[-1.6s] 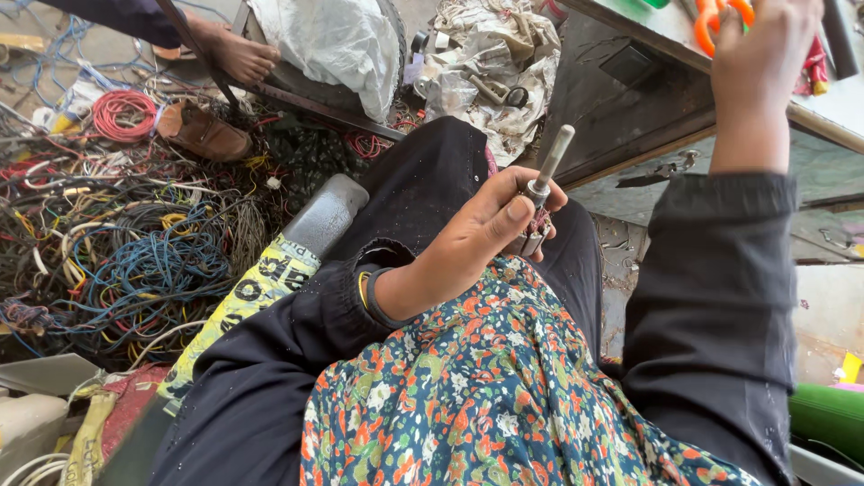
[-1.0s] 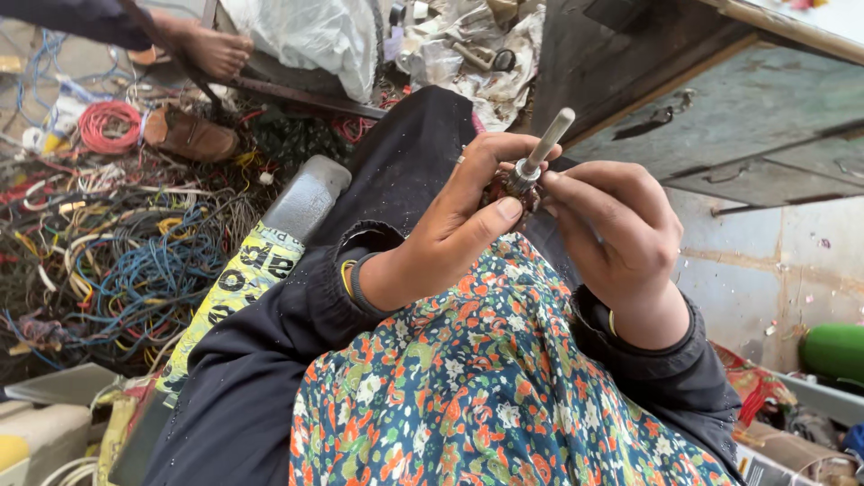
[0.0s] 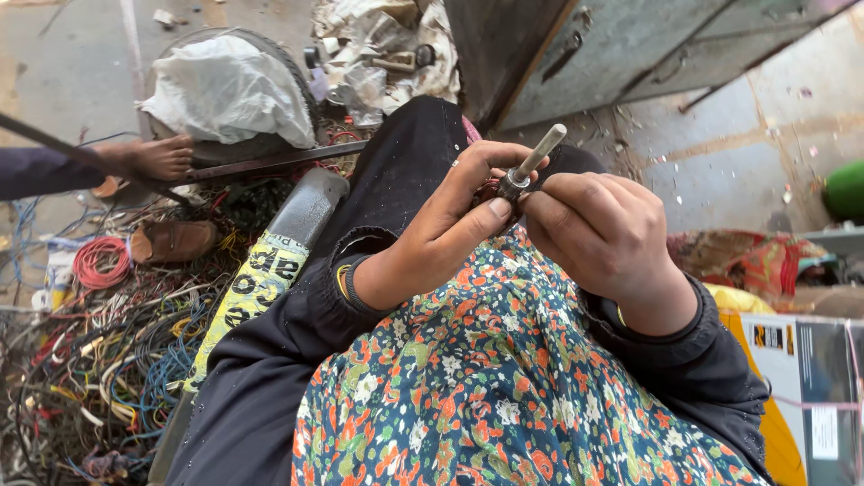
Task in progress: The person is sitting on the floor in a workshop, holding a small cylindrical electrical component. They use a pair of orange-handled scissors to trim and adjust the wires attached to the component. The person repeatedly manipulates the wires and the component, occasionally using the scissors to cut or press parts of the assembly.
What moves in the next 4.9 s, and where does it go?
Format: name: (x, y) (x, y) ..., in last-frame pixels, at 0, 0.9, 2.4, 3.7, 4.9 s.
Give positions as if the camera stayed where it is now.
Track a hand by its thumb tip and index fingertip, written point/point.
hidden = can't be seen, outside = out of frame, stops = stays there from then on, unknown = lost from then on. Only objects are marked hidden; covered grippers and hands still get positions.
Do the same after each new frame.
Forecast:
motor armature with metal shaft: (508, 193) (571, 232) (457, 188) (397, 169) (433, 190)
left hand: (502, 205)/(529, 159) (558, 223)/(617, 185) (466, 193)/(478, 175) (396, 152)/(406, 145) (456, 218)/(465, 133)
right hand: (527, 215)/(529, 200) (588, 262)/(608, 242) (502, 210)/(503, 198) (440, 186)/(430, 175) (456, 183)/(450, 168)

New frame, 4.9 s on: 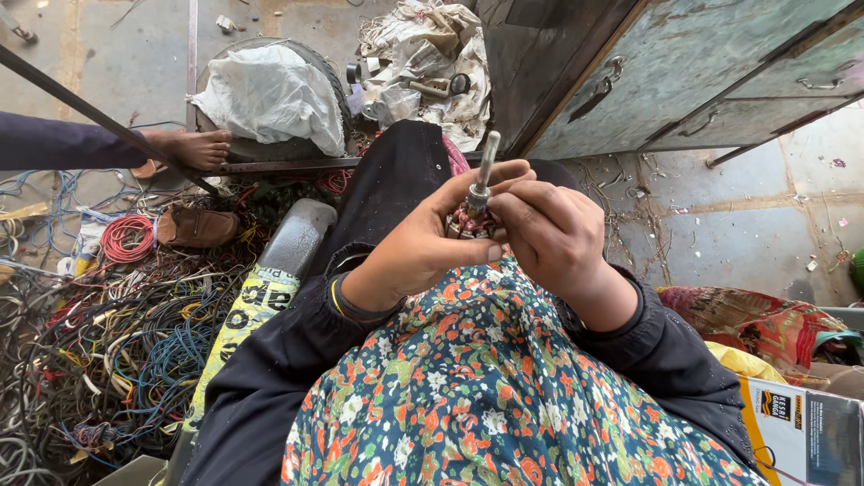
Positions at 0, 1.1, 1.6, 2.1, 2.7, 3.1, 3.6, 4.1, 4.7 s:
motor armature with metal shaft: (474, 216) (391, 168) (362, 154) (358, 158) (379, 200) (395, 206) (395, 192) (400, 194) (404, 200)
orange-handled scissors: hidden hidden outside (527, 211) (526, 289) (538, 290) (538, 278) (535, 265) (556, 269)
left hand: (494, 247)/(512, 165) (364, 132)/(415, 124) (329, 117)/(386, 112) (316, 118)/(378, 115) (334, 172)/(402, 155) (372, 185)/(410, 160) (377, 195)/(413, 150) (336, 150)/(429, 153) (362, 162)/(433, 159)

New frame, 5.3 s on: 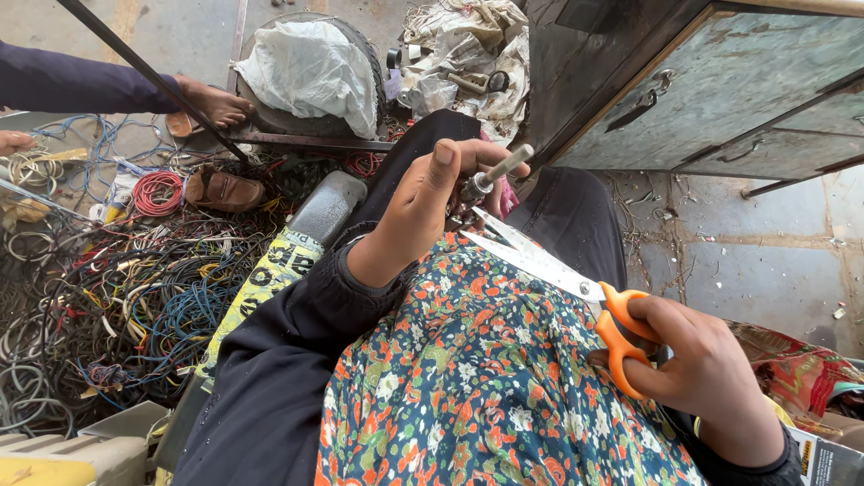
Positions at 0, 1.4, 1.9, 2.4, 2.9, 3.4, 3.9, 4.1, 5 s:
motor armature with metal shaft: (470, 193) (470, 190) (478, 189) (481, 190) (474, 191) (475, 195) (477, 207) (478, 209) (487, 185)
orange-handled scissors: (587, 289) (575, 274) (576, 296) (585, 285) (581, 275) (579, 280) (573, 294) (570, 297) (578, 277)
left hand: (445, 145)/(520, 172) (438, 126)/(500, 186) (459, 165)/(509, 179) (461, 176)/(509, 182) (441, 170)/(505, 181) (435, 162)/(508, 188) (439, 146)/(513, 201) (445, 143)/(514, 203) (517, 241)/(517, 154)
right hand: (616, 352)/(630, 313) (588, 341)/(599, 304) (610, 362)/(599, 332) (598, 352)/(616, 312) (608, 328)/(622, 299) (587, 348)/(613, 308) (626, 351)/(600, 328) (619, 353)/(590, 329) (579, 335)/(597, 317)

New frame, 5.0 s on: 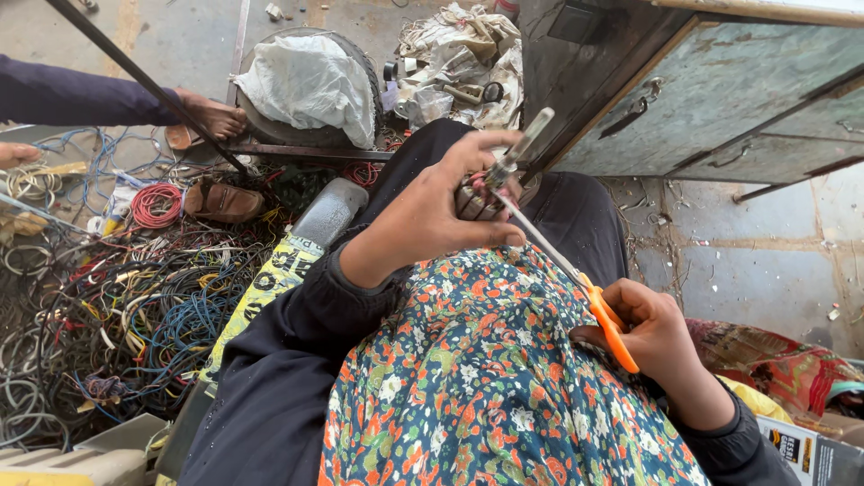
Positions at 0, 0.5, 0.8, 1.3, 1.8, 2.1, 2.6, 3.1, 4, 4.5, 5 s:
motor armature with metal shaft: (486, 188) (490, 177) (493, 184) (509, 184) (554, 199) (593, 214) (628, 214) (647, 242) (600, 212) (579, 224) (562, 223)
orange-handled scissors: (578, 278) (567, 290) (577, 296) (590, 305) (612, 329) (634, 345) (654, 363) (650, 370) (639, 343) (626, 337) (621, 315)
left hand: (517, 242)/(515, 158) (493, 192)/(500, 156) (509, 211)/(510, 183) (528, 205)/(530, 175) (570, 231)/(578, 195) (601, 246)/(621, 210) (644, 247)/(661, 213) (657, 282)/(677, 250) (612, 236)/(629, 200) (588, 270)/(613, 230) (568, 280)/(589, 234)
right hand: (580, 335)/(597, 317) (576, 347)/(584, 332) (585, 358)/(593, 332) (595, 374)/(605, 345) (612, 393)/(622, 365) (628, 411)/(639, 382) (641, 430)/(656, 404) (638, 436)/(655, 410) (626, 410)/(645, 386) (609, 386)/(638, 376) (604, 359)/(640, 352)

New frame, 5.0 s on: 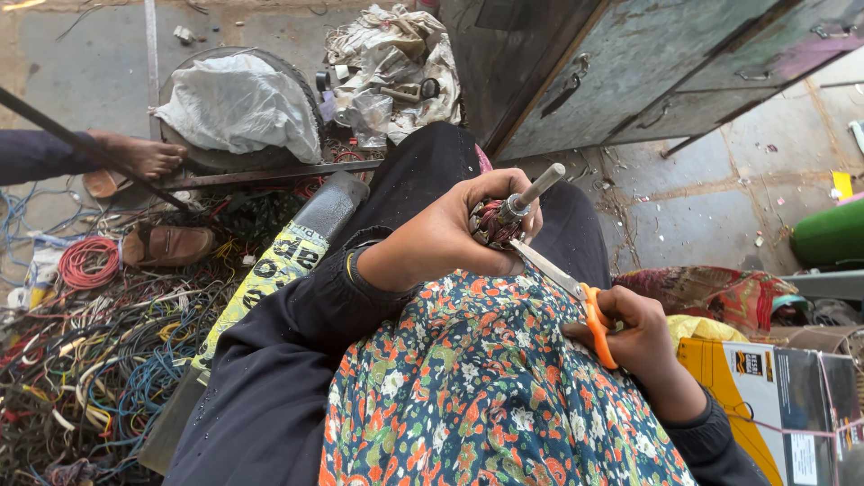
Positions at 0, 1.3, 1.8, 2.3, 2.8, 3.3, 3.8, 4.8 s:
motor armature with metal shaft: (501, 219) (478, 210) (478, 213) (475, 208) (463, 201) (457, 200) (460, 204) (475, 216)
orange-handled scissors: (576, 289) (571, 256) (560, 264) (569, 285) (562, 276) (567, 266) (572, 266) (587, 270)
left hand: (516, 272)/(528, 225) (503, 259)/(506, 207) (508, 255)/(505, 206) (500, 225)/(493, 194) (498, 222)/(488, 192) (497, 218)/(482, 187) (499, 220)/(482, 190) (484, 226)/(486, 196)
right hand: (568, 334)/(599, 321) (566, 288)/(599, 270) (554, 317)/(587, 283) (577, 342)/(599, 323) (571, 335)/(588, 309) (570, 320)/(608, 294) (570, 314)/(611, 290) (595, 308)/(630, 291)

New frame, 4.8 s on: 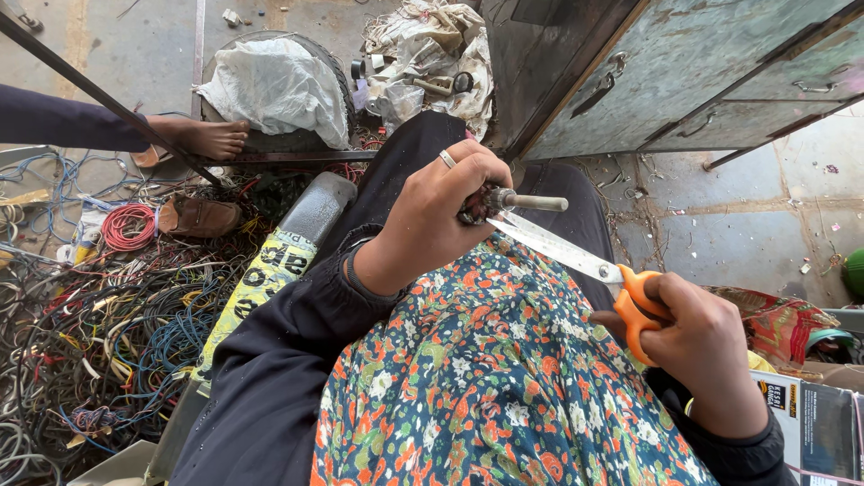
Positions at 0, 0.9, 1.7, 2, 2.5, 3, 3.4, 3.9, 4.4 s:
orange-handled scissors: (602, 271) (590, 289) (586, 267) (593, 266) (597, 274) (596, 278) (589, 280) (587, 277) (581, 282)
left hand: (497, 214)/(500, 183) (509, 247)/(515, 210) (516, 256)/(519, 212) (522, 255)/(522, 208) (514, 248)/(516, 206) (512, 249)/(521, 207) (512, 252)/(519, 211) (512, 262)/(520, 219) (507, 220)/(509, 184)
right hand: (607, 310)/(645, 295) (598, 349)/(621, 320) (578, 312)/(617, 290) (582, 310)/(621, 288) (588, 319)/(629, 299) (593, 330)/(629, 306) (588, 332)/(621, 307) (581, 329)/(616, 300) (586, 339)/(608, 317)

